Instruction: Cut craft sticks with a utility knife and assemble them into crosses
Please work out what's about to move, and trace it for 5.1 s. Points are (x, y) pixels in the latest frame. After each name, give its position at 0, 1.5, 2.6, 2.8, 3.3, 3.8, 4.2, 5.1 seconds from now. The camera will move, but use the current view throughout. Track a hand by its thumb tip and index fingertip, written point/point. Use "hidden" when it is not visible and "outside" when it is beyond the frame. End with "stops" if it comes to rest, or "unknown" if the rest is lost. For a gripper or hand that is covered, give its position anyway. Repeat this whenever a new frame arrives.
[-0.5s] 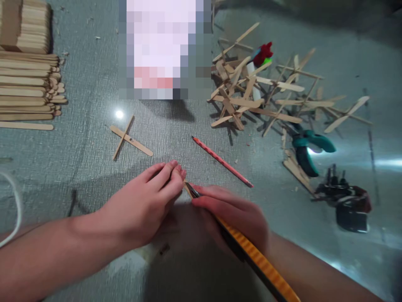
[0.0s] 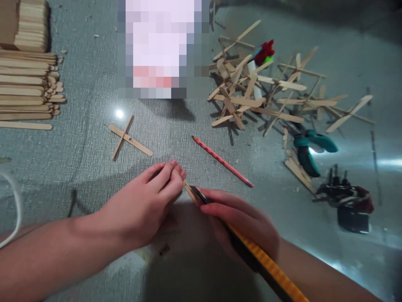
yellow and black utility knife: (249, 247) (246, 246) (243, 248) (248, 248) (242, 248) (256, 251) (249, 248) (237, 250)
wooden craft stick: (187, 187) (188, 188) (186, 187) (187, 187) (186, 188) (184, 188) (178, 189) (179, 191)
left hand: (169, 200)/(184, 175) (173, 201)/(184, 175) (168, 198)/(183, 174) (174, 203)/(182, 175) (169, 199)/(182, 176) (176, 203)/(188, 177) (187, 197)/(186, 179) (184, 193)/(184, 171)
right hand: (208, 215)/(196, 210) (205, 215)/(195, 208) (206, 218)/(195, 210) (209, 212)/(198, 210) (207, 215)/(193, 211) (207, 218)/(204, 215) (202, 210)/(188, 207) (197, 213)/(184, 205)

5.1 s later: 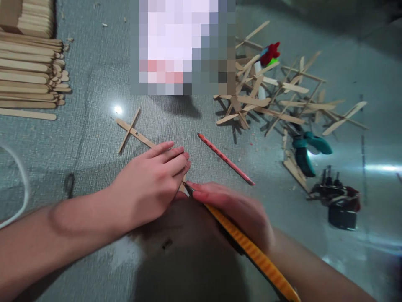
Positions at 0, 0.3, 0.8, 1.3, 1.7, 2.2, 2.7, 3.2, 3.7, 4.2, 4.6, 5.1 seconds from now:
yellow and black utility knife: (242, 242) (240, 243) (275, 235) (263, 239) (250, 242) (245, 245) (248, 245) (251, 244) (248, 243) (245, 245) (244, 245) (250, 252)
wooden craft stick: (183, 186) (183, 187) (183, 199) (189, 179) (187, 180) stops
left hand: (188, 188)/(188, 167) (191, 187)/(188, 167) (185, 185)/(177, 179) (182, 186)/(175, 193) (181, 190)/(171, 207) (185, 184)/(199, 167) (185, 185)/(202, 172) stops
right hand: (201, 208)/(189, 199) (203, 211)/(187, 200) (223, 204)/(217, 191) (215, 203)/(209, 194) (209, 211)/(199, 197) (206, 210)/(194, 201) (207, 206)/(195, 201) (210, 206)/(197, 201) (208, 211)/(195, 203) (208, 209)/(194, 202) (207, 209)/(192, 199) (210, 213)/(196, 206)

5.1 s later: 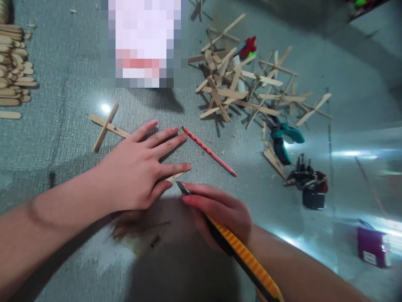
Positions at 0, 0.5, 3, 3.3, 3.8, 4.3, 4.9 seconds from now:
yellow and black utility knife: (231, 242) (226, 236) (215, 199) (206, 194) (198, 195) (192, 184) (190, 184)
wooden craft stick: (171, 178) (170, 179) (167, 163) (168, 164) (168, 163) (168, 159) (170, 157)
left hand: (172, 180)/(189, 168) (172, 181)/(188, 167) (159, 172)/(160, 169) (160, 173)/(161, 170) (161, 171)/(160, 169) (163, 165)/(160, 166) (165, 162)/(162, 164)
right hand: (195, 208)/(181, 202) (191, 204)/(178, 196) (213, 205)/(205, 165) (206, 210)/(199, 174) (201, 210)/(185, 178) (201, 207)/(187, 178) (200, 207)/(187, 181)

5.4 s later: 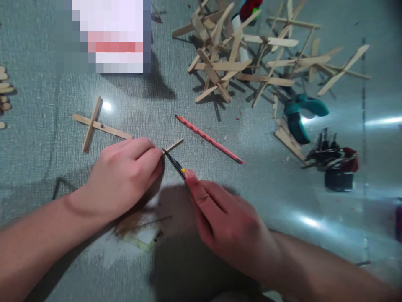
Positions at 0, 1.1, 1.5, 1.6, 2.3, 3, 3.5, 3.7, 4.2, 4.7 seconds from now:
yellow and black utility knife: (187, 177) (187, 174) (216, 152) (220, 146) (217, 140) (270, 209) hidden outside hidden hidden
wooden craft stick: (164, 152) (167, 151) (170, 155) (174, 163) (182, 176) (189, 216) outside outside outside hidden
left hand: (159, 157)/(156, 161) (161, 155)/(157, 162) (164, 159)/(161, 161) (165, 165)/(166, 168) (172, 177)/(176, 185) (175, 216)/(171, 229) outside outside unknown
right hand: (196, 200)/(187, 168) (198, 195)/(184, 165) (214, 172)/(215, 136) (211, 170)/(214, 135) (202, 164)/(209, 134) (211, 261)/(244, 188) outside outside unknown

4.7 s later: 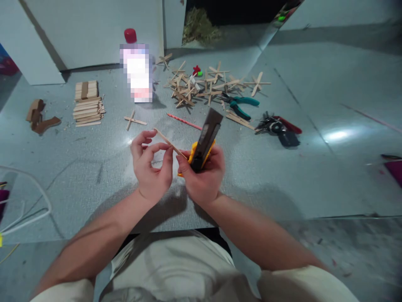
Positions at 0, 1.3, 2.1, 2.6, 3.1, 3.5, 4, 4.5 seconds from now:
yellow and black utility knife: (203, 144) (204, 137) (207, 134) (202, 137) (203, 137) (199, 140) (198, 139) (194, 147)
wooden craft stick: (171, 145) (172, 146) (173, 145) (169, 148) (171, 150) (170, 153) (170, 153) (174, 153)
left hand: (170, 149)/(169, 149) (175, 148)/(173, 149) (171, 151)/(163, 141) (165, 151)/(159, 138) (167, 158)/(171, 146) (169, 158)/(172, 149) (167, 156)/(170, 150) (166, 149)/(167, 152)
right hand: (176, 156)/(193, 150) (182, 150)/(197, 142) (186, 148)/(200, 139) (182, 152)/(196, 141) (183, 152)/(195, 141) (180, 154)/(192, 143) (181, 154)/(193, 143) (182, 154)/(191, 148)

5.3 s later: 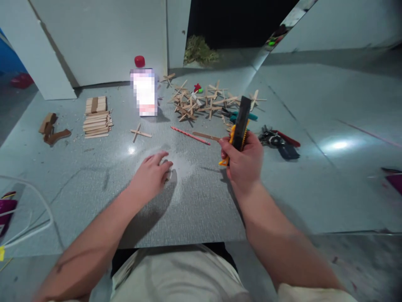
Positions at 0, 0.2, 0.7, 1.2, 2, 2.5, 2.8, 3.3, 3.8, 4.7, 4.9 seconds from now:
yellow and black utility knife: (239, 132) (238, 131) (227, 135) (221, 139) (227, 136) (194, 157) (193, 160) (187, 163) (176, 168) (171, 164) (170, 163)
wooden craft stick: (209, 137) (208, 137) (202, 143) (195, 149) (199, 146) (175, 168) (173, 173) (171, 176) (167, 176) (167, 174) (167, 173)
small clear plastic ruler: (166, 175) (162, 176) (140, 164) (141, 160) (144, 159) (133, 163) stops
left hand: (165, 174)/(174, 170) (160, 178)/(166, 173) (144, 167)/(142, 172) (145, 165)/(142, 172) (146, 166)/(155, 160) (162, 177)/(166, 167) (161, 179)/(167, 180) (164, 181)/(168, 178) (165, 177)/(160, 171) (167, 174)/(162, 168) (166, 173)/(163, 168)
right hand: (218, 139)/(231, 137) (216, 140)/(230, 137) (208, 144)/(222, 140) (203, 147)/(215, 144) (209, 146)/(220, 142) (185, 166)/(191, 161) (182, 171)/(187, 165) (177, 177)/(183, 169) (172, 179)/(175, 175) (169, 179)/(171, 173) (168, 179)/(171, 173)

